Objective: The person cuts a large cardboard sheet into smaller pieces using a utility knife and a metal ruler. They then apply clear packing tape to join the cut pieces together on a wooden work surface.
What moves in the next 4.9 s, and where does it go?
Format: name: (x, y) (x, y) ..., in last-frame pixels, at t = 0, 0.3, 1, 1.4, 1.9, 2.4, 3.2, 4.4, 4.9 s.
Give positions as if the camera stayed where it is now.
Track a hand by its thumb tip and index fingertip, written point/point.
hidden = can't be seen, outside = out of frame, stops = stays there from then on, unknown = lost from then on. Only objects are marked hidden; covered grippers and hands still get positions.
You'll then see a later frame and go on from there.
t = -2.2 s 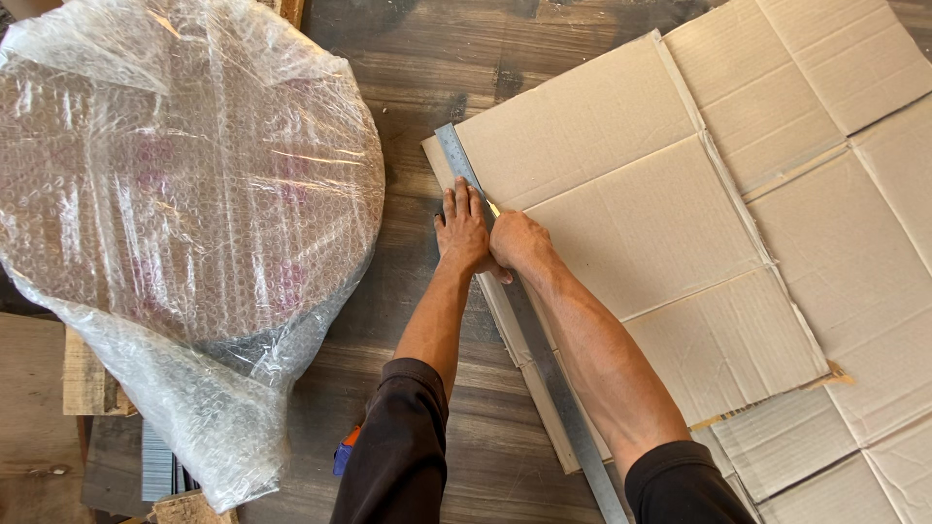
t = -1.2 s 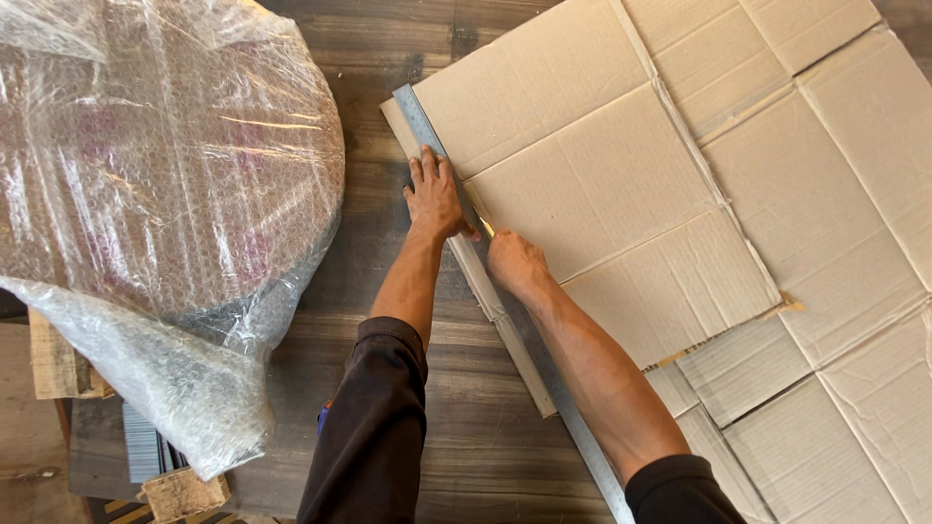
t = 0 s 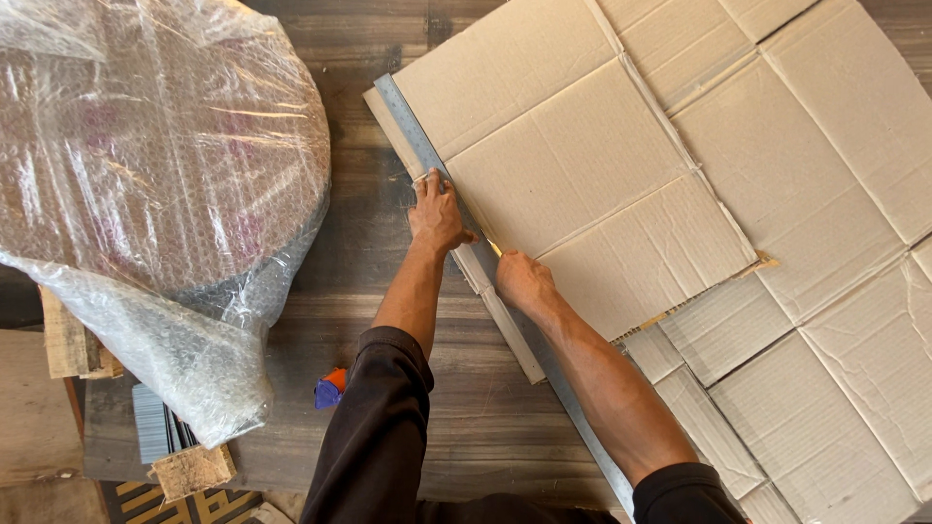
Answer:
yellow utility knife: (495, 249) (498, 256) (509, 272) (524, 296) (521, 293) (535, 318) (548, 340) (582, 401) (584, 392)
left hand: (479, 241)/(447, 184) (469, 230)/(465, 223) (502, 280)/(470, 224) (502, 276)/(474, 233) (514, 297)/(488, 254) (515, 298)/(489, 254) (533, 333)/(499, 275) (527, 332)/(497, 273) (524, 333)/(492, 267)
right hand: (507, 268)/(512, 270) (512, 277)/(517, 278) (524, 291)/(526, 292) (537, 321)/(542, 319) (535, 317)/(538, 316) (551, 340)/(552, 341) (563, 361)/(563, 362) (596, 427)/(595, 426) (585, 422)/(593, 420)

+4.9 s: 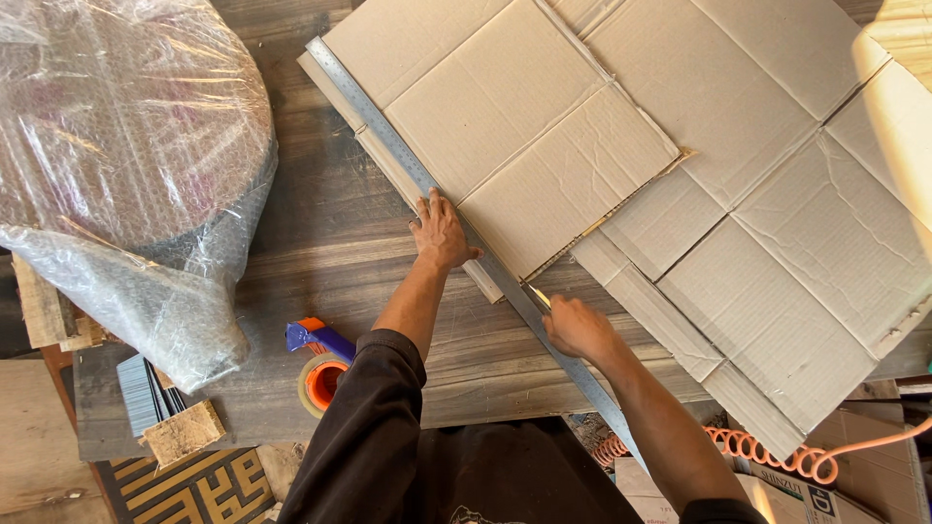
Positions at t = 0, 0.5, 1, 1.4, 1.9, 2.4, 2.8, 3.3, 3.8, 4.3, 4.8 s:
yellow utility knife: (542, 298) (466, 207) (447, 190) (460, 205) (488, 243) (523, 285) (542, 310) (547, 317) (522, 267) (554, 220) (556, 183)
long metal ruler: (485, 259) (485, 259) (485, 259) (485, 259) (485, 259) (485, 259) (485, 259) (485, 259) (480, 254) (520, 205) (559, 201)
smaller cardboard sheet: (495, 105) (495, 105) (495, 105) (495, 105) (495, 105) (495, 105) (495, 105) (495, 105) (494, 111) (496, 98) (535, 173)
left hand: (482, 257)/(444, 201) (473, 233)/(435, 194) (457, 220)/(431, 177) (449, 225)/(434, 180) (481, 259)/(432, 183) (488, 257)/(432, 184) (487, 259)/(432, 184) (483, 261)/(431, 187) (435, 198)/(403, 207) (434, 180)/(417, 194) (470, 253)/(471, 230)
right hand: (545, 324)/(555, 324) (467, 223)/(480, 223) (457, 210)/(465, 207) (472, 227)/(480, 224) (503, 262)/(508, 262) (539, 305)/(540, 307) (558, 328)/(558, 331) (556, 340)/(564, 340) (502, 304)/(525, 279) (543, 257)/(558, 239) (559, 214)/(566, 198)

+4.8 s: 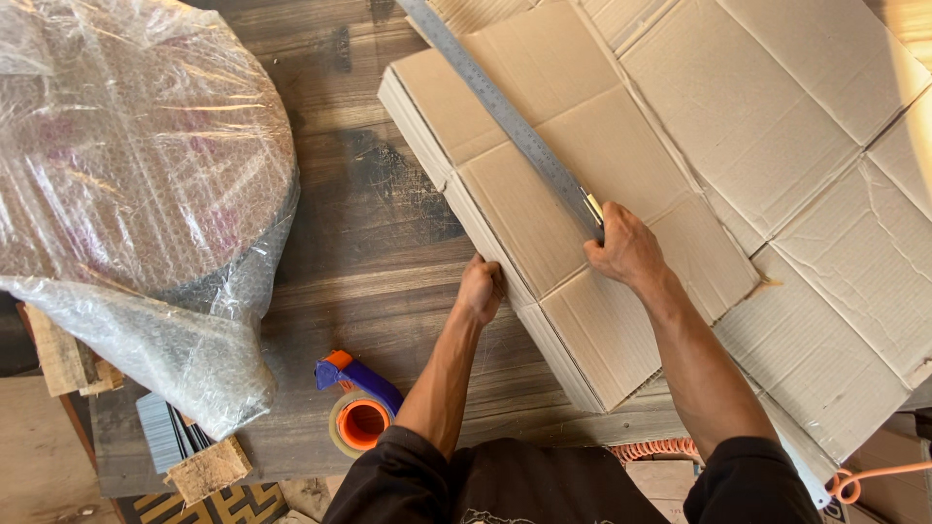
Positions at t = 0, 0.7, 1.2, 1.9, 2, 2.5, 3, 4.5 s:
yellow utility knife: (594, 211) (511, 210) (487, 197) (429, 182) (428, 185) (440, 192) (445, 204) (477, 254)
long metal ruler: (600, 233) (527, 192) stops
smaller cardboard sheet: (568, 196) (576, 216) (584, 232) stops
left hand: (498, 277)/(497, 252) (446, 215)/(428, 212) (430, 228)/(426, 212) (406, 183)/(415, 205) (409, 185)/(417, 207) (421, 196)/(432, 218) (419, 199)/(431, 219) (404, 170)/(417, 188)
right hand: (597, 244)/(603, 226) (516, 245)/(516, 230) (496, 213)/(509, 228) (439, 200)/(448, 202) (442, 206)/(449, 206) (458, 207)/(468, 203) (468, 223)/(476, 224) (499, 265)/(502, 265)

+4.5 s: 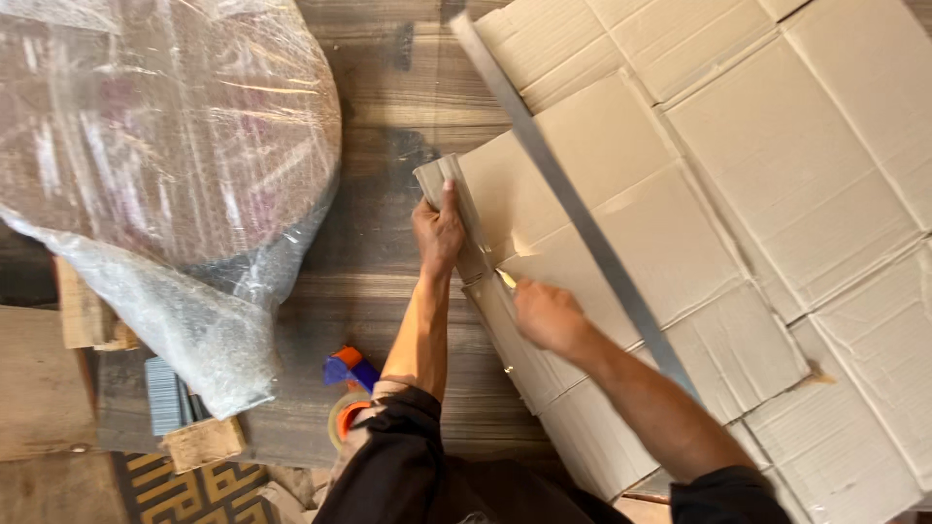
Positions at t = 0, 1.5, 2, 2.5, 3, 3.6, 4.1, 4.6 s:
yellow utility knife: (507, 279) (488, 258) (480, 261) (484, 266) (493, 268) (494, 279) (507, 287) (508, 295)
smaller cardboard sheet: (619, 277) (585, 255) (587, 262) (592, 268) (600, 265) (587, 256) (587, 248) (581, 228)
narrow cardboard strip: (492, 313) (469, 296) (470, 310) (478, 314) (484, 310) (474, 302) (478, 289) (464, 270)
left hand: (449, 182)/(458, 202) (451, 219)/(446, 227) (454, 235)/(450, 244) (463, 240)/(462, 249) (466, 234)/(466, 243) (455, 225)/(453, 234) (460, 237)/(450, 240) (471, 268)/(469, 279)
right hand: (527, 296)/(529, 295) (497, 279)/(500, 272) (492, 301)/(502, 298) (504, 294)/(514, 293) (504, 293)/(513, 298) (506, 309)/(514, 304) (518, 316)/(527, 315) (524, 327)/(532, 321)

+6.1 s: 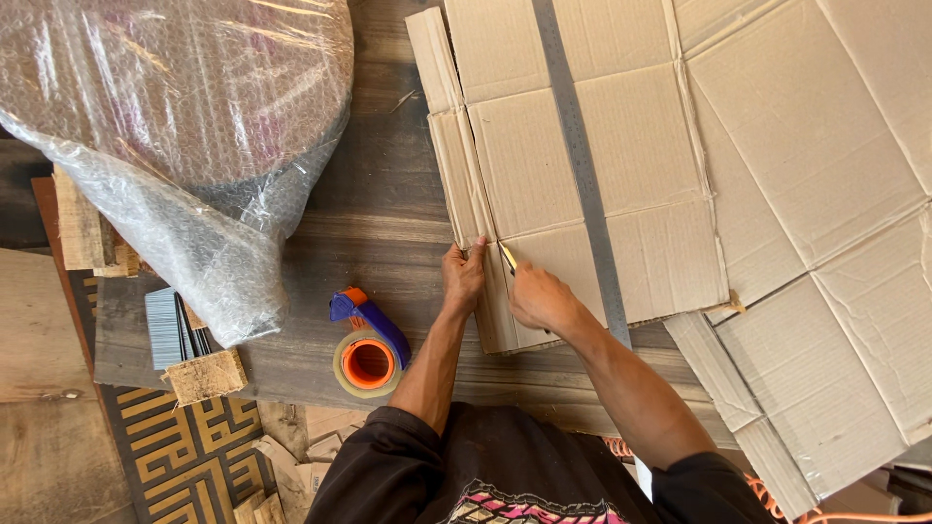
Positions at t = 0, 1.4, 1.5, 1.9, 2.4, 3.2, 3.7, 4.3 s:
yellow utility knife: (510, 259) (555, 256) (570, 264) (631, 296) (710, 320) (683, 316) (765, 287) (776, 253)
smaller cardboard sheet: (582, 153) (608, 120) (608, 120) (608, 120) (595, 109) (594, 98) (423, 5) (293, 103)
narrow cardboard strip: (462, 182) (491, 210) (497, 226) (586, 258) (650, 278) (656, 290) (756, 246) (778, 229)
left hand: (482, 235)/(484, 248) (507, 243)/(509, 257) (518, 262)/(520, 270) (592, 319)/(592, 320) (599, 304)/(567, 292) (595, 254)/(590, 260) (474, 238)/(467, 227) (443, 244)/(443, 256)
right hand: (514, 295)/(523, 291) (536, 284)/(548, 287) (530, 290)/(549, 289) (587, 311)/(608, 309) (671, 335)/(687, 337) (648, 347)/(664, 340) (706, 304)/(731, 308) (752, 284)/(766, 279)

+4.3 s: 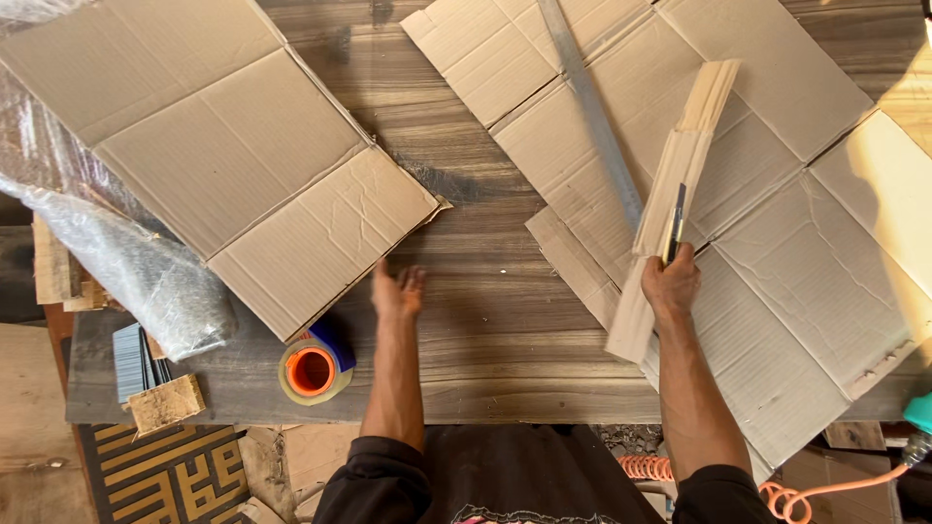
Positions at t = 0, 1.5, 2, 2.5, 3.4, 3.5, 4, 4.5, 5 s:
yellow utility knife: (674, 229) (585, 189) (583, 201) (577, 209) (574, 236) (573, 237) (582, 234) (581, 224) (580, 218)
narrow cardboard strip: (670, 207) (473, 160) (460, 146) (456, 144) (460, 158) (464, 151) stops
left hand: (379, 256)/(388, 272) (574, 248)/(519, 199) (556, 232)/(509, 190) (522, 209)/(476, 217) (539, 233)/(520, 232) (541, 231)/(523, 231) (545, 228)/(514, 222) (578, 246)/(535, 192) (573, 250)/(536, 195)
right hand: (660, 259)/(672, 253) (576, 221)/(580, 209) (569, 241)/(590, 221) (563, 244)/(591, 226) (565, 272)/(586, 246) (566, 273)/(584, 246) (574, 262)/(586, 242) (571, 260)/(589, 236) (568, 258)/(588, 234)

